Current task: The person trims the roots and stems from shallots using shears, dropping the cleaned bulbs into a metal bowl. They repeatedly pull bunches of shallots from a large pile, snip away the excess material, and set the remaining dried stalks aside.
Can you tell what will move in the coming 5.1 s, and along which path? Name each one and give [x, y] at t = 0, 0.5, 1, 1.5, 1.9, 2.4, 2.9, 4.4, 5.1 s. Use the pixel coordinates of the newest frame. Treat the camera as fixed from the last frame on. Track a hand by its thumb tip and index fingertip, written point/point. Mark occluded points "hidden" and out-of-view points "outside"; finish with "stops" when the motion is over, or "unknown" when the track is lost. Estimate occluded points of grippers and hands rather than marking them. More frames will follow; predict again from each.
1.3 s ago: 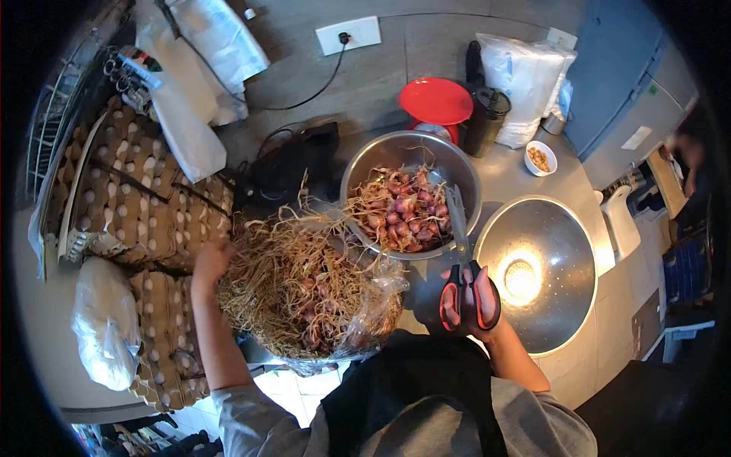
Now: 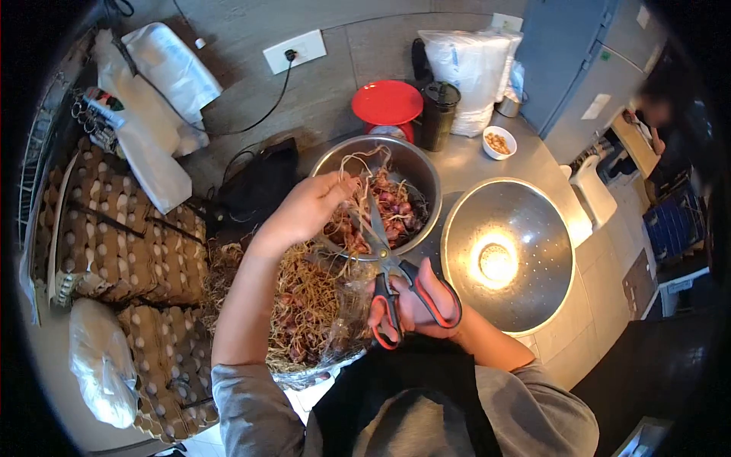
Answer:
red and black kitchen shears: [393, 268] [407, 247] [423, 255] [350, 289] [364, 276] [369, 264] [402, 286] [413, 263] [423, 269]
bunch of dried shallot stalks: [359, 189] [351, 185] [165, 305] [167, 234] [240, 158] [278, 171] [282, 168] hidden hidden
left hand: [351, 185]/[346, 198] [343, 180]/[344, 187] [149, 301]/[145, 298] [150, 225]/[165, 238] [222, 154]/[248, 168] [265, 161]/[284, 186] [265, 156]/[283, 177] [196, 310]/[180, 296] [246, 250]/[243, 257]
right hand: [431, 259]/[370, 288] [432, 241]/[390, 267] [452, 244]/[410, 263] [393, 294]/[350, 317] [409, 271]/[354, 305] [406, 260]/[359, 296] [441, 287]/[398, 318] [437, 256]/[402, 279] [435, 274]/[416, 310]

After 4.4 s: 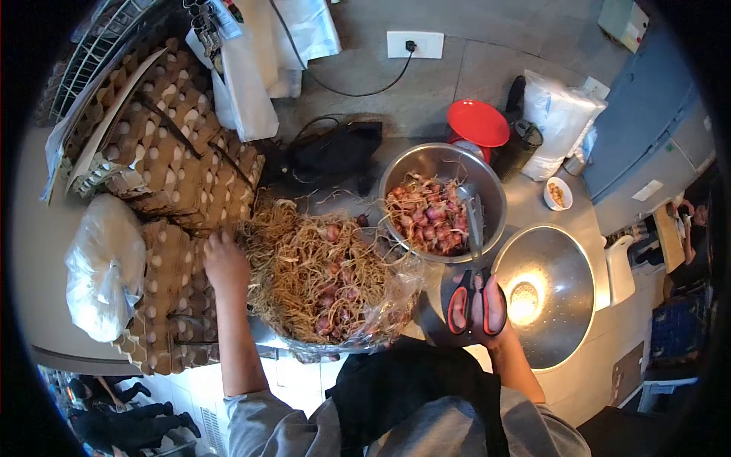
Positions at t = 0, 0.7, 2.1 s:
left hand: [233, 250]/[221, 230] [319, 208]/[312, 213] [442, 221]/[438, 223]
right hand: [500, 273]/[461, 284] [488, 289]/[461, 317] [482, 273]/[448, 292]

